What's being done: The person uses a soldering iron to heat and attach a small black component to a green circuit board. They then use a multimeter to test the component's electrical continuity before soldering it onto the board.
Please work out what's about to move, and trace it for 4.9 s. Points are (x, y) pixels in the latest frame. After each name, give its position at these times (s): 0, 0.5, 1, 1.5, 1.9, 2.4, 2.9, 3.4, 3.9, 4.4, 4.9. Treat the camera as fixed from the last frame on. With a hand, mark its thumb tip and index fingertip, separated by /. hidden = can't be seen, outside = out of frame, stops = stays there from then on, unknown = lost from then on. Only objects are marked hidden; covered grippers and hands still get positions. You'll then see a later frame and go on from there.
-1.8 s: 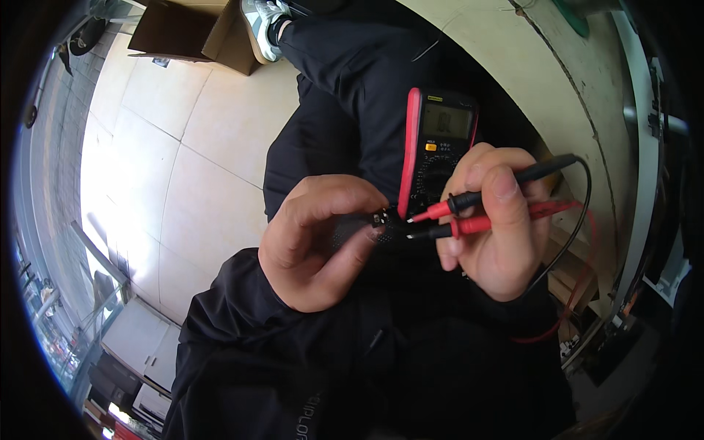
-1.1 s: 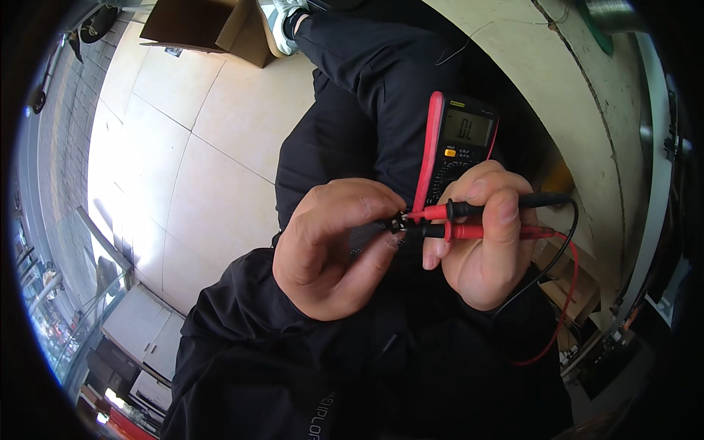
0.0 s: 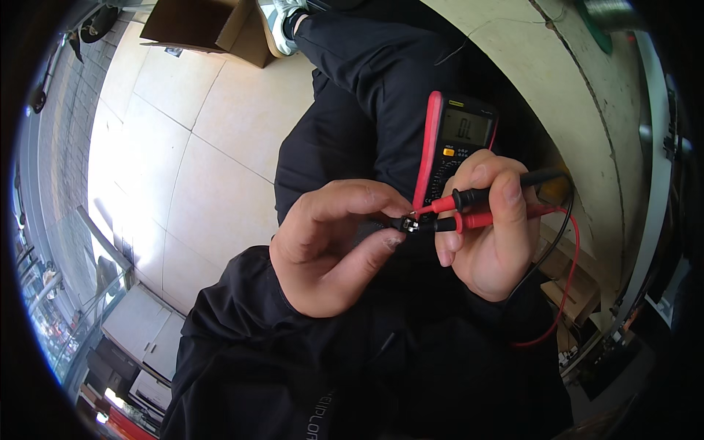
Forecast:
small black component with metal pins: (405, 224) (401, 220) (398, 215) (382, 182) (382, 183) (381, 186) (389, 186) (375, 220) (402, 228) (454, 237) (434, 237)
black multimeter probe with red tip: (484, 194) (484, 198) (483, 187) (478, 230) (465, 241) (460, 243) (468, 234) (439, 299) (462, 258) (499, 264) (481, 272)
red multimeter probe with black tip: (484, 219) (485, 220) (482, 213) (473, 251) (476, 264) (477, 273) (485, 268) (428, 307) (473, 278) (502, 284) (508, 303)
right hand: (516, 173)/(470, 188) (515, 172)/(474, 189) (517, 174)/(470, 187) (452, 236)/(460, 204) (418, 245)/(434, 211) (416, 248)/(438, 213) (434, 241)/(455, 209) (407, 326)/(433, 300) (425, 234)/(415, 204) (446, 243)/(455, 213) (432, 232)/(422, 216)

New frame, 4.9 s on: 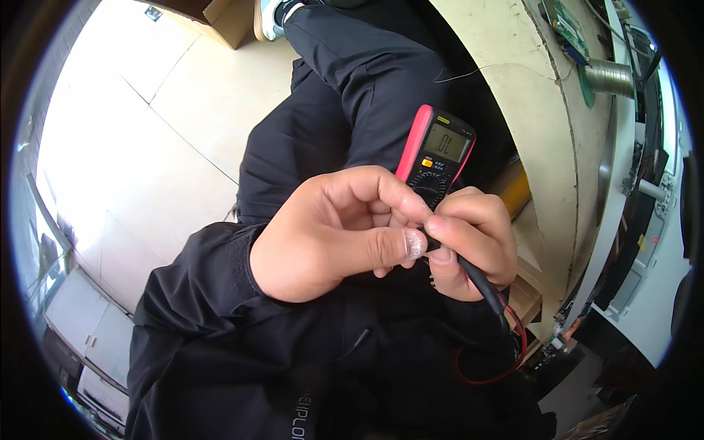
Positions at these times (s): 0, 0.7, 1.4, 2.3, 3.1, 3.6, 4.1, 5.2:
small black component with metal pins: (430, 240) (370, 174) (349, 171) (340, 248) (400, 330) (408, 327) (415, 328) (417, 330)
black multimeter probe with red tip: (471, 272) (422, 270) (347, 213) hidden (390, 351) (394, 351) hidden hidden
red multimeter probe with black tip: (495, 297) (430, 253) hidden hidden (499, 297) (496, 301) (501, 295) hidden
left hand: (413, 241)/(425, 214) (353, 177)/(380, 150) (327, 180)/(363, 161) (320, 264)/(353, 253) (375, 345)/(414, 327) (383, 344)/(419, 324) (388, 347)/(423, 327) (395, 344)/(426, 325)
right hand: (421, 235)/(425, 220) (386, 256)/(404, 257) (333, 252)/(325, 245) (337, 290)/(328, 299) (503, 321)/(485, 296) (479, 323)/(478, 300) (496, 316)/(487, 294) unknown

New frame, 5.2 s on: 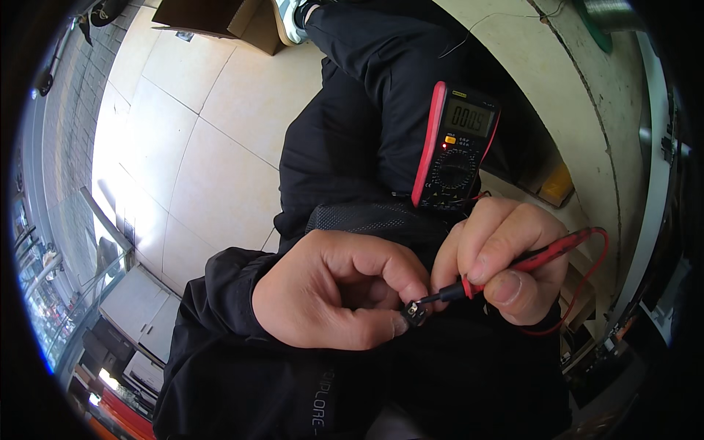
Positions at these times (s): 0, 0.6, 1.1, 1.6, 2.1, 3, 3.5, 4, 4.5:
small black component with metal pins: (415, 313) (399, 265) (389, 184) (368, 153) (374, 166) (376, 180) (370, 243) (382, 275) (408, 310)
black multimeter probe with red tip: hidden (388, 307) (392, 255) (385, 254) (387, 249) (376, 254) (367, 289) (373, 317) hidden
red multimeter probe with black tip: hidden (530, 255) (444, 262) (441, 260) (442, 254) (434, 270) (416, 298) (500, 248) (480, 236)
left hand: (393, 326)/(422, 309) (381, 277)/(406, 261) (370, 174)/(403, 204) (340, 141)/(379, 161) (345, 148)/(400, 189) (348, 173)/(383, 190) (355, 249)/(375, 242) (366, 281)/(386, 271) (391, 321)/(409, 307)

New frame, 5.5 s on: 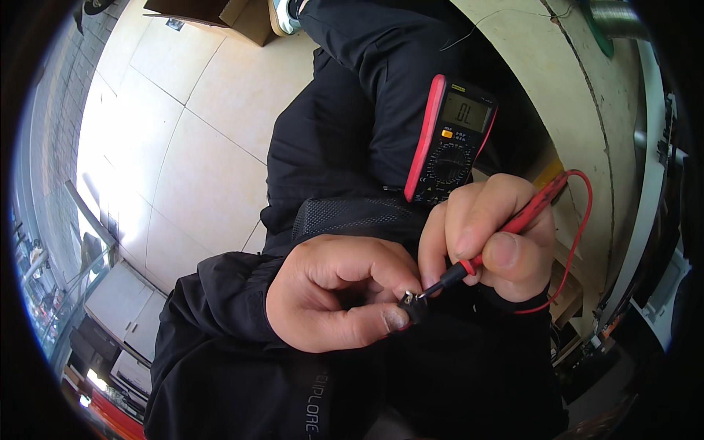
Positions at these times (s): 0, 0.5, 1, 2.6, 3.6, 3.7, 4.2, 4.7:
red multimeter probe with black tip: (495, 239) (498, 244) (508, 268) (504, 242) (512, 275) (512, 275) (511, 274) (515, 261)
right hand: (495, 246)/(467, 246) (490, 253)/(468, 254) (482, 289)/(466, 274) (497, 248)/(473, 250) (481, 303)/(470, 276) (480, 301)/(468, 272) (482, 307)/(468, 281) (490, 274)/(476, 255)

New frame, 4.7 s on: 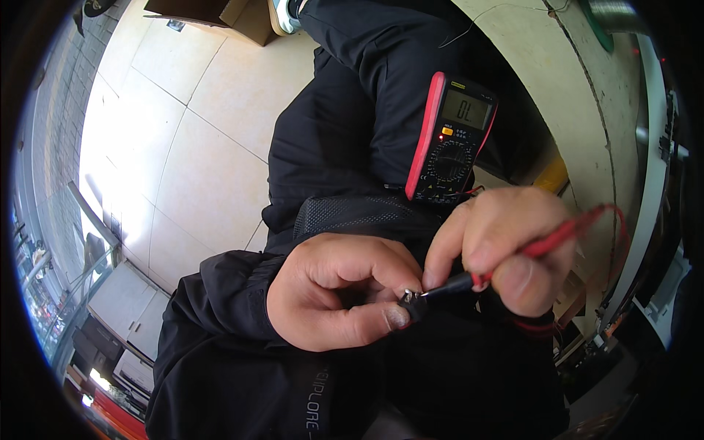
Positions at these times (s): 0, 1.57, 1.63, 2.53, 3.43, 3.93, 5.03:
small black component with metal pins: (412, 305) (382, 224) (382, 224) (379, 231) (417, 276) (436, 291) (407, 267)
black multimeter probe with red tip: hidden (379, 295) (379, 295) (375, 296) (403, 324) (414, 329) (406, 317)
red multimeter probe with black tip: (515, 258) (416, 309) (416, 309) (408, 308) (512, 230) (503, 230) (517, 231)
left hand: (396, 316)/(414, 303) (355, 220)/(384, 235) (355, 220)/(383, 234) (354, 228)/(377, 237) (394, 276)/(416, 273) (412, 299)/(439, 284) (388, 268)/(412, 262)
right hand: (490, 271)/(475, 252) (372, 323)/(374, 315) (373, 322)/(371, 314) (373, 324)/(383, 321) (560, 214)/(477, 229) (516, 214)/(476, 235) (468, 236)/(450, 241)

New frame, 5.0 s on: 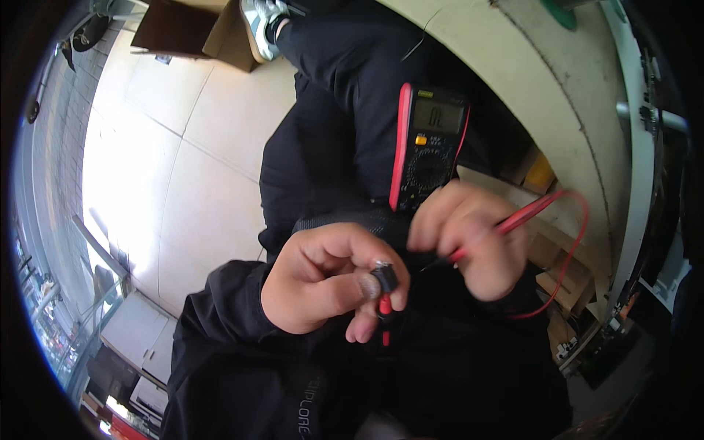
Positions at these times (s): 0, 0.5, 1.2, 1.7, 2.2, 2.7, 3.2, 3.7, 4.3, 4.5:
small black component with metal pins: (384, 277) (338, 193) (362, 174) (367, 183) (348, 193) (353, 202) (368, 190) (364, 229) (373, 249) (376, 253)
black multimeter probe with red tip: (386, 324) (419, 251) (411, 245) (391, 244) (367, 242) (363, 248) (361, 259) (361, 286) (368, 301) (371, 303)
red multimeter probe with black tip: (493, 232) (455, 268) (459, 255) (436, 258) (410, 252) (403, 254) (400, 245) (460, 240) stops
left hand: (366, 279)/(388, 272) (324, 199)/(344, 200) (337, 171)/(376, 195) (335, 175)/(369, 194) (320, 188)/(348, 198) (329, 192)/(354, 204) (347, 184)/(366, 194) (349, 223)/(363, 233) (354, 241)/(377, 248) (357, 246)/(379, 251)
right hand: (442, 242)/(426, 248) (406, 270)/(395, 265) (406, 258)/(388, 249) (378, 256)/(377, 261) (368, 250)/(341, 251) (363, 251)/(345, 266) (361, 245)/(338, 261) (460, 215)/(416, 240) (437, 229)/(417, 227) (441, 234)/(423, 230)

